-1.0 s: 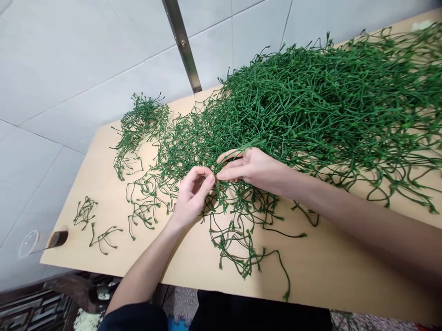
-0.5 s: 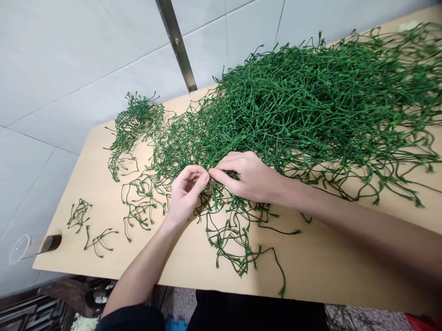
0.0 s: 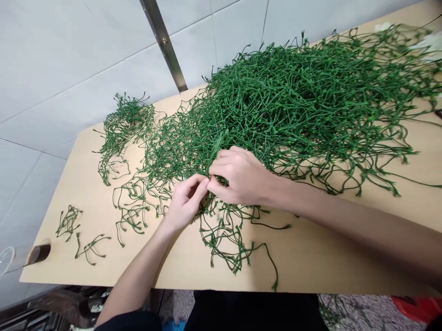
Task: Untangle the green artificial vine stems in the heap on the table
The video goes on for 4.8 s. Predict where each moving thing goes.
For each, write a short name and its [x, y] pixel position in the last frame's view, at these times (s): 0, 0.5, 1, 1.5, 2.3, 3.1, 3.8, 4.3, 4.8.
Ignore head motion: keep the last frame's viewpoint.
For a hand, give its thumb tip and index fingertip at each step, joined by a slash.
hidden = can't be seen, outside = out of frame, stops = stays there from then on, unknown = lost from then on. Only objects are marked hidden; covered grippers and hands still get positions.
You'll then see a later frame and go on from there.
green artificial vine stem: [211, 171] [207, 169] [204, 166] [200, 175] [210, 182] [189, 195] [196, 205] [191, 208] [163, 256]
left hand: [210, 181]/[208, 193] [209, 185]/[209, 197] [199, 172]/[198, 171] [201, 176]/[195, 176] [216, 186]/[208, 183] [214, 188]/[210, 194] [206, 183]/[207, 186] [193, 177]/[203, 189] [171, 198]/[179, 217]
right hand: [210, 178]/[223, 187] [216, 177]/[224, 188] [211, 164]/[213, 170] [204, 179]/[209, 192] [217, 181]/[217, 187] [221, 176]/[217, 187] [206, 167]/[207, 166] [212, 164]/[207, 160] [260, 115]/[226, 126]

